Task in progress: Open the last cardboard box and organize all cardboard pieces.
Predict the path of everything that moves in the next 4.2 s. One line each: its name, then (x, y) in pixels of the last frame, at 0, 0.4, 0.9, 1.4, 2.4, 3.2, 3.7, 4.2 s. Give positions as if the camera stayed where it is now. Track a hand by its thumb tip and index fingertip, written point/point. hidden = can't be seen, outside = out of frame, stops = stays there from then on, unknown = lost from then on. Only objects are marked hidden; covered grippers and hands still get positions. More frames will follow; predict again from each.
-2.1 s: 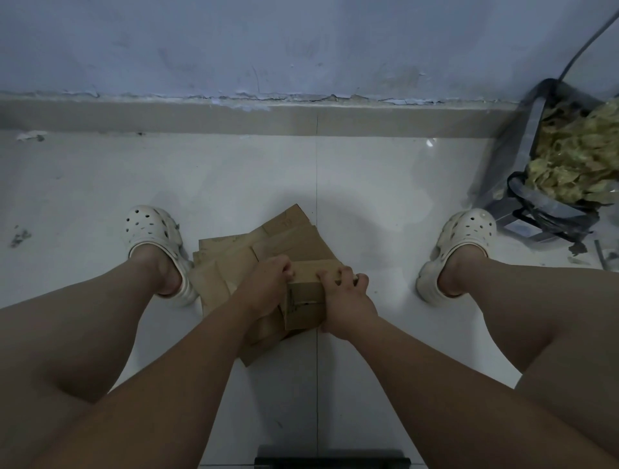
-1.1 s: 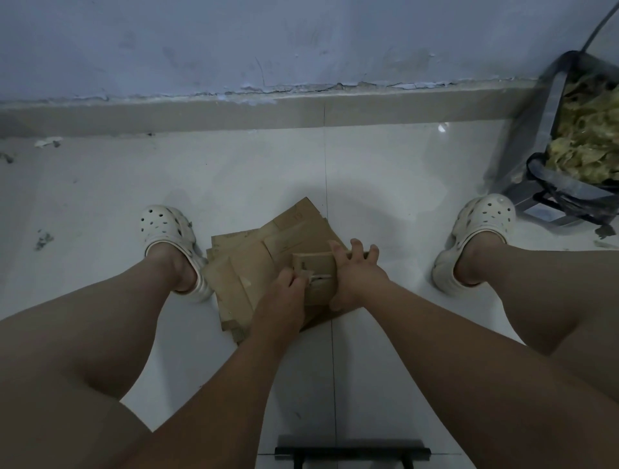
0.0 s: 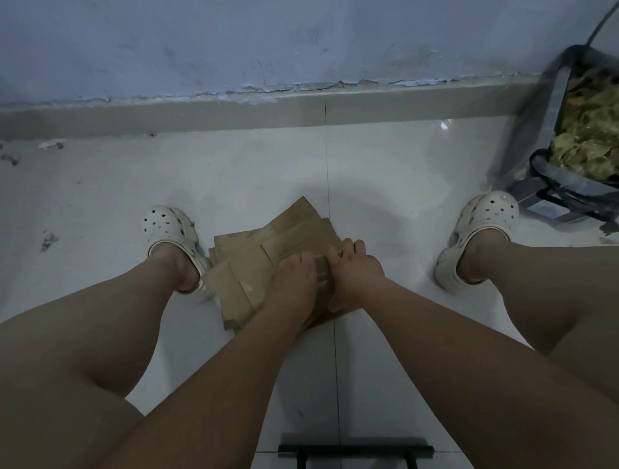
small brown cardboard box: (322, 278) (326, 278) (331, 274) (327, 269) (329, 255) (332, 248) (324, 252) (315, 237)
left hand: (313, 276)/(311, 261) (315, 271)/(311, 271) (328, 263)/(327, 265) (327, 268)/(326, 260) (341, 221)/(326, 252) (320, 221)/(320, 240) (316, 225)/(293, 242) (316, 217)/(316, 232)
right hand: (329, 305)/(328, 251) (321, 306)/(325, 245) (321, 302)/(342, 240) (323, 298)/(339, 240) (317, 270)/(343, 224) (319, 272)/(342, 227) (315, 295)/(335, 243) (308, 266)/(332, 227)

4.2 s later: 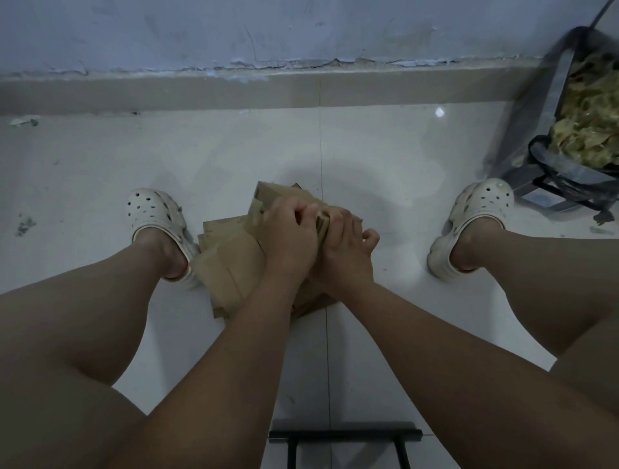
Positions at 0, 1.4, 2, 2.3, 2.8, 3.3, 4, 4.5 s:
small brown cardboard box: (308, 222) (330, 237) (320, 253) (323, 254) (318, 235) (310, 234) (318, 238) (320, 235)
strip of packing tape: hidden hidden hidden hidden (310, 214) (310, 214) (315, 227) (316, 226)
left hand: (309, 202)/(308, 217) (321, 216)/(314, 206) (301, 225)/(296, 239) (334, 238)/(321, 251) (325, 249)/(333, 250) (323, 289)/(322, 280) (314, 271)/(305, 270) (296, 251)/(299, 239)
right hand: (300, 253)/(325, 212) (348, 233)/(343, 235) (334, 250)/(336, 249) (333, 261)/(329, 259) (339, 231)/(354, 230) (313, 235)/(332, 219) (326, 231)/(335, 218) (316, 244)/(335, 224)

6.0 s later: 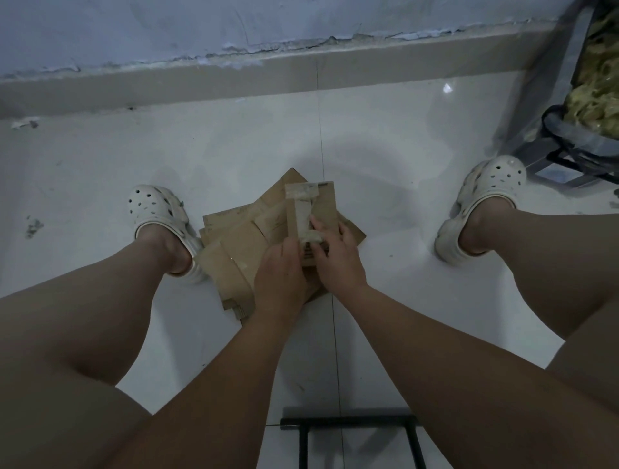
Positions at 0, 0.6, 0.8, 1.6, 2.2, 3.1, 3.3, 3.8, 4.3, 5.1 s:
small brown cardboard box: (312, 222) (311, 219) (312, 221) (311, 223) (304, 229) (300, 235) (296, 235) (303, 228) stops
strip of packing tape: (305, 217) (299, 213) (296, 215) (293, 214) (282, 212) (275, 201) (285, 191) (285, 181) (275, 196) (253, 193)
left hand: (292, 252)/(291, 250) (311, 244)/(294, 237) (289, 245)/(291, 257) (279, 245)/(286, 257) (266, 231)/(273, 237) (262, 220)/(264, 219) (280, 204)/(280, 213) (291, 180)/(276, 181) (265, 200)/(267, 196) (248, 204)/(247, 188)
right hand: (313, 241)/(311, 214) (302, 243)/(310, 211) (300, 240)/(311, 209) (299, 243)/(312, 211) (292, 250)/(299, 216) (291, 252)/(297, 218) (290, 250)/(296, 216) (280, 255)/(286, 220) (282, 265)/(287, 213) (293, 257)/(302, 206)

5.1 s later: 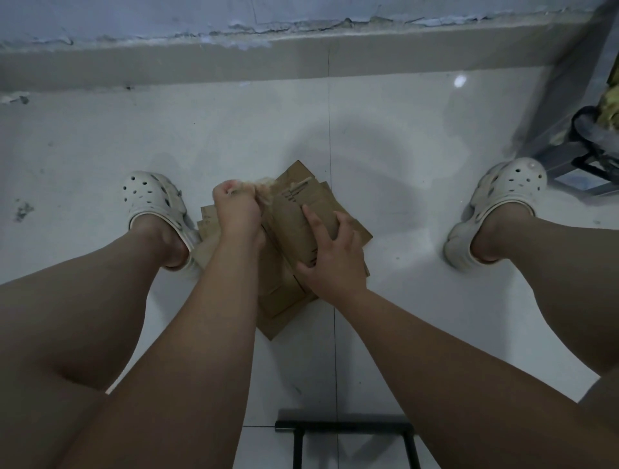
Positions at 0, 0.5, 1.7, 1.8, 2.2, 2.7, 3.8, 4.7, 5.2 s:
small brown cardboard box: (303, 224) (292, 229) (304, 241) (304, 241) (308, 237) (318, 248) (311, 241) (279, 235) (279, 235)
strip of packing tape: (255, 190) (238, 225) (299, 198) (299, 199) (300, 201) (285, 190) hidden (368, 192) hidden
left hand: (249, 198)/(249, 181) (212, 206)/(218, 210) (302, 202)/(301, 198) (298, 195)/(299, 201) (290, 186)/(294, 196) (278, 183)/(266, 164) (306, 184)/(291, 178) (350, 186)/(322, 156) (434, 156)/(446, 147)
right hand: (295, 258)/(307, 203) (285, 264)/(295, 210) (297, 276)/(309, 217) (300, 277)/(308, 219) (311, 277)/(342, 209) (334, 289)/(361, 239) (309, 257)/(312, 266) (363, 191)/(356, 194) unknown

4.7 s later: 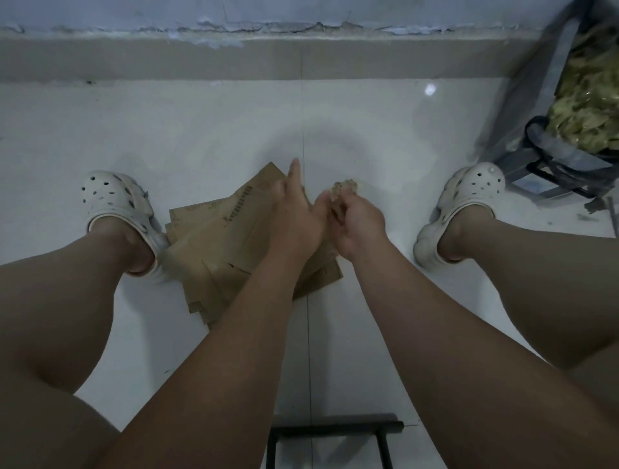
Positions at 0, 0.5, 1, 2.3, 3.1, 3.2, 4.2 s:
small brown cardboard box: (247, 232) (247, 232) (247, 232) (277, 239) (293, 212) (293, 211) (310, 219)
left hand: (323, 186)/(295, 155) (404, 156)/(414, 147) (416, 190)/(431, 182) (248, 198)/(235, 195) (251, 194)/(263, 194) (251, 195)/(264, 194) (270, 232)/(288, 208)

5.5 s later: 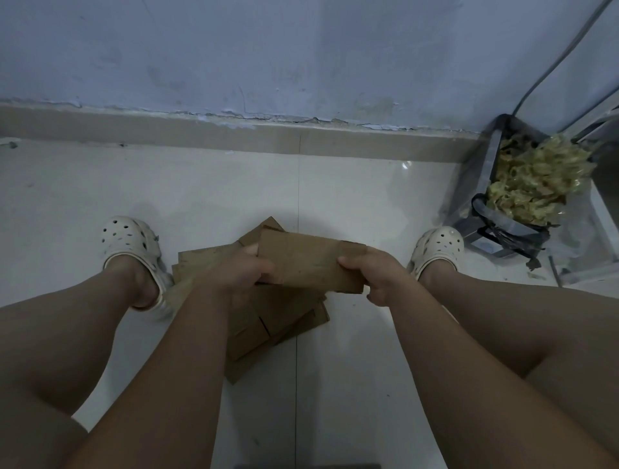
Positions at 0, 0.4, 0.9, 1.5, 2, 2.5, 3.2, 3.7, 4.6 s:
small brown cardboard box: (311, 263) (300, 254) (286, 265) (266, 292) (271, 306) (300, 319) (319, 265) (341, 246) (332, 172)
stack of flattened cardboard: (253, 300) (253, 300) (253, 300) (247, 287) (261, 299) (305, 299) (318, 236) (337, 215) (336, 176)
left hand: (280, 268)/(287, 256) (271, 245)/(271, 256) (279, 291)/(279, 288) (218, 287)/(192, 306) (232, 295)/(195, 315) (275, 293)/(266, 284) (283, 263)/(265, 236) (289, 234)/(264, 202) (279, 129)/(250, 160)
right hand: (336, 261)/(337, 253) (335, 266)/(328, 254) (313, 273)/(323, 263) (296, 270)/(301, 253) (298, 271)/(319, 272) (341, 308)/(353, 302) (357, 267)/(366, 238) (383, 238)/(404, 208) (384, 135)/(391, 147)

